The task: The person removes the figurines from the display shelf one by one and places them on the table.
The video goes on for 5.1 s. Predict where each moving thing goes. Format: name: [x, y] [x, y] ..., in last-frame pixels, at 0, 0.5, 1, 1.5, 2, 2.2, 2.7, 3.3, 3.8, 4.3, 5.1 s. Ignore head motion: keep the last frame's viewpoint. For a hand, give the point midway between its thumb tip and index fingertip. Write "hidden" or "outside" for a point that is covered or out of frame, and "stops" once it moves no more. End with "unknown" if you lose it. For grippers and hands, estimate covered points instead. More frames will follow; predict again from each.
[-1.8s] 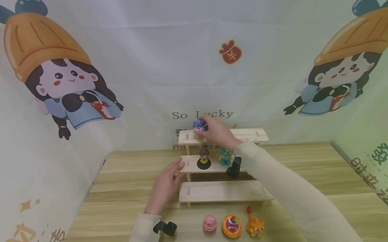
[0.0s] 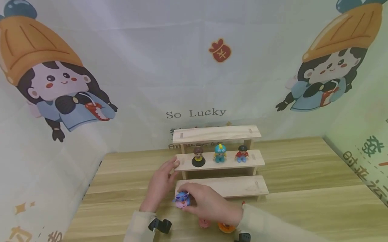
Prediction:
blue and pink figurine: [182, 200] [181, 213] [182, 218] stops
right hand: [176, 194] [175, 205] [177, 212] [178, 216] [175, 214] [178, 210] [189, 197] [201, 186] [221, 166] [231, 154] [234, 149]

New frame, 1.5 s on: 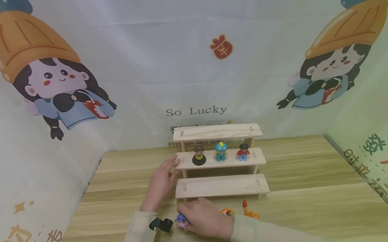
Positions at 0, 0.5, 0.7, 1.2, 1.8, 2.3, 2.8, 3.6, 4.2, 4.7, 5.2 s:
red-shirted figurine with black hair: [243, 152] [243, 152] [243, 152] [243, 152] [243, 152] [243, 152] [243, 152] [242, 152] [243, 152] [245, 158] [247, 172]
right hand: [178, 215] [176, 213] [178, 209] [189, 196] [202, 185] [222, 165] [232, 153] [235, 147] [235, 149] [236, 155] [238, 167]

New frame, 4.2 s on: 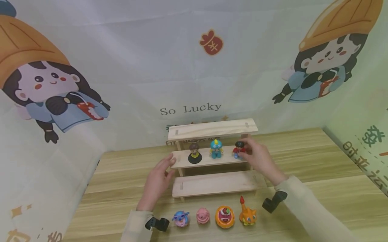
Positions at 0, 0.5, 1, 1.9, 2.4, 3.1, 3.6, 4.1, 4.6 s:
red-shirted figurine with black hair: [239, 149] [241, 155] [243, 169] [250, 202] [255, 220] [248, 237] [246, 237] stops
right hand: [231, 146] [232, 152] [234, 165] [240, 196] [243, 212] [237, 226] [234, 227] [234, 228] [238, 228]

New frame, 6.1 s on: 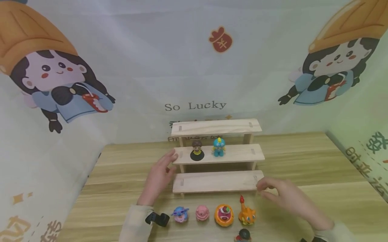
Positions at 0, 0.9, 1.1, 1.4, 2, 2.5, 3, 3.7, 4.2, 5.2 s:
teal figurine with yellow crest: [219, 147] [219, 147] [219, 147] [219, 147] [219, 147] [219, 148] [220, 150] [219, 167] [216, 187] [208, 227]
right hand: [249, 187] [231, 152] [227, 149] [223, 146] [214, 144] [212, 145] [214, 145] [212, 163] [209, 182] [201, 222]

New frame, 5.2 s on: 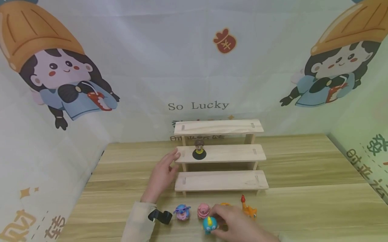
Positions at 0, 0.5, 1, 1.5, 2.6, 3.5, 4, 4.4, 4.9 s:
teal figurine with yellow crest: [210, 225] [211, 231] stops
right hand: [203, 219] [205, 225] [206, 226] [206, 225] [212, 211] [211, 177] [208, 161] [201, 147] [194, 141]

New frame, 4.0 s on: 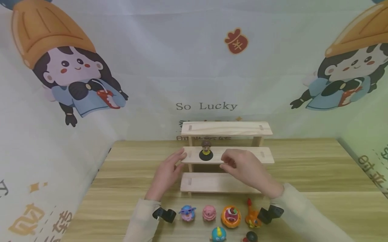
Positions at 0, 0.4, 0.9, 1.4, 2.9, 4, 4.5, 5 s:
yellow-dressed figurine on black base: [206, 151] [206, 151] [206, 151] [206, 151] [203, 161] [191, 202] [187, 227] [186, 238]
right hand: [215, 162] [208, 148] [201, 142] [199, 141] [196, 151] [184, 190] [179, 213] [180, 227]

